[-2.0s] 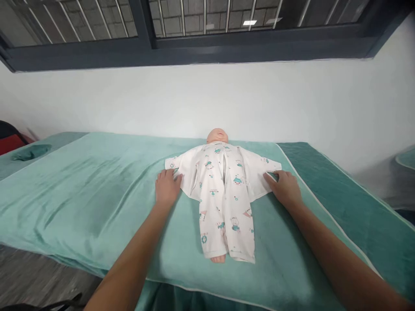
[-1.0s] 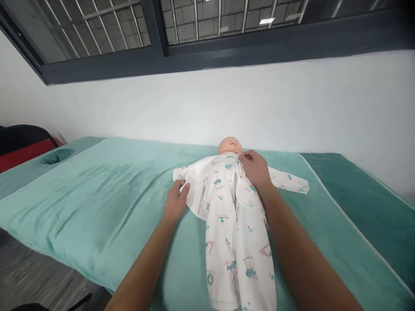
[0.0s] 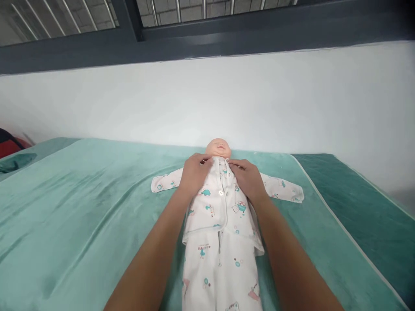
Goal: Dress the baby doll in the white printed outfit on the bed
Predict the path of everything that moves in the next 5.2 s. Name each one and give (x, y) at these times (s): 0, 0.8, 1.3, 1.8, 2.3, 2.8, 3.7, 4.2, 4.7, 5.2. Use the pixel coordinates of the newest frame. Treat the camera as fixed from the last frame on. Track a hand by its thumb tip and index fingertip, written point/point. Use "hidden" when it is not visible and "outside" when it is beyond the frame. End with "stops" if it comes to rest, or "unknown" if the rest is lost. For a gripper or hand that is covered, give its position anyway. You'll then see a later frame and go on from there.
left hand: (212, 161)/(215, 162) (220, 156)/(220, 158) (220, 156)/(221, 161) (222, 158)/(222, 166) (220, 161)/(222, 160) (219, 161)/(221, 162) (219, 159)/(222, 163) (213, 161)/(223, 161) (211, 163)/(221, 163) (212, 163)/(226, 163)

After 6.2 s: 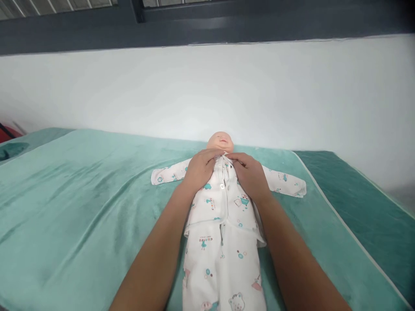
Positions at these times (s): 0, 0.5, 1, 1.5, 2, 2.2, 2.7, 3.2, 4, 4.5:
left hand: (212, 160)/(226, 156) (220, 169)/(224, 169) (222, 167)/(218, 170) (222, 164)/(221, 168) (222, 166)/(221, 169) (223, 166)/(221, 169) (224, 167)/(220, 171) (221, 171)/(221, 171) stops
right hand: (236, 163)/(226, 159) (224, 173)/(232, 177) (231, 171)/(236, 178) (224, 163)/(228, 173) (225, 162)/(229, 174) (226, 161)/(229, 173) (225, 161)/(228, 174) (226, 162)/(228, 172) (225, 162)/(226, 169) (225, 168)/(227, 168)

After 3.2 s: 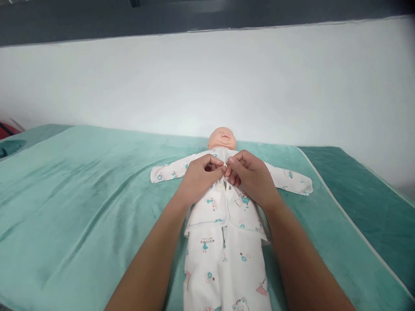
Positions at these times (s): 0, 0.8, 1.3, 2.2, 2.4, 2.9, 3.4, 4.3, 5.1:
white printed baby shirt: (224, 194) (224, 195) (224, 195) (225, 199) (224, 195) (224, 198) (223, 198) (222, 202) (222, 203)
left hand: (223, 169)/(223, 168) (222, 169)/(223, 162) (221, 166)/(222, 165) (227, 189)/(224, 191) (225, 185)/(220, 189) (230, 187)/(225, 189) (227, 188)/(225, 185) (222, 188)/(221, 190) (215, 191)/(222, 188)
right hand: (228, 159)/(231, 170) (227, 159)/(228, 167) (228, 166)/(229, 166) (237, 192)/(248, 194) (240, 189)/(243, 195) (233, 186)/(235, 197) (231, 183)/(233, 189) (230, 179)/(232, 185) (225, 181)/(228, 188)

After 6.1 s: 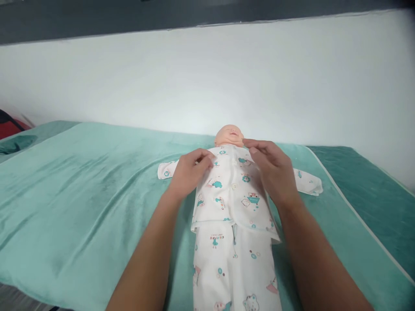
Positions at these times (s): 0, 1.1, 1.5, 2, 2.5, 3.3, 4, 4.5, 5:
white printed baby shirt: (231, 186) (231, 179) (231, 180) (233, 180) (233, 180) (233, 180) (236, 170) (241, 169) (245, 176)
baby doll: (230, 136) (230, 136) (230, 136) (230, 136) (230, 136) (230, 136) (234, 131) (242, 130) (246, 136)
white printed baby pants: (235, 268) (235, 268) (235, 268) (235, 268) (230, 253) (234, 286) (236, 253) (241, 249) (241, 249)
left hand: (210, 159)/(214, 164) (154, 170)/(159, 154) (159, 175)/(161, 158) (190, 251)/(198, 245) outside (183, 234)/(187, 220) (215, 168)/(224, 168) (215, 172)/(209, 164) (229, 218)/(234, 228)
right hand: (250, 150)/(245, 146) (320, 188)/(320, 180) (311, 196)/(314, 181) outside outside (275, 224)/(276, 200) unknown

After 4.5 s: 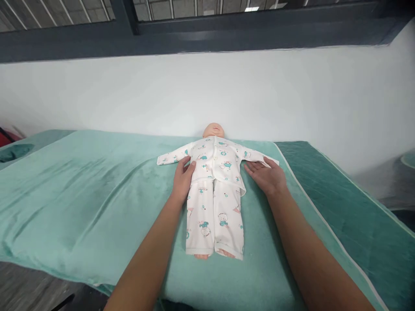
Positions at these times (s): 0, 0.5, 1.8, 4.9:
left hand: (195, 163)/(192, 158) (201, 189)/(206, 197) (189, 187)/(190, 200) unknown
right hand: (262, 158)/(257, 158) (239, 188)/(243, 172) (230, 261)/(230, 254) (244, 192)/(241, 193)

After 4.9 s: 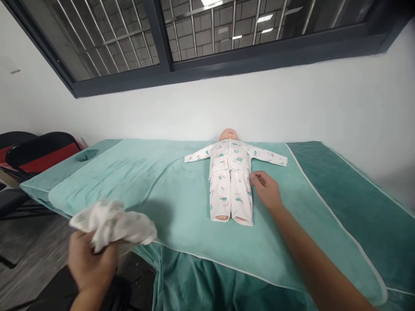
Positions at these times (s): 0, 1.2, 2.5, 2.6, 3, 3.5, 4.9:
right hand: (252, 175)/(250, 178) (286, 176)/(299, 157) (231, 143)/(230, 140) (231, 142)/(230, 139) (231, 140)/(229, 140) (231, 141)/(229, 139) (232, 141)/(228, 136)

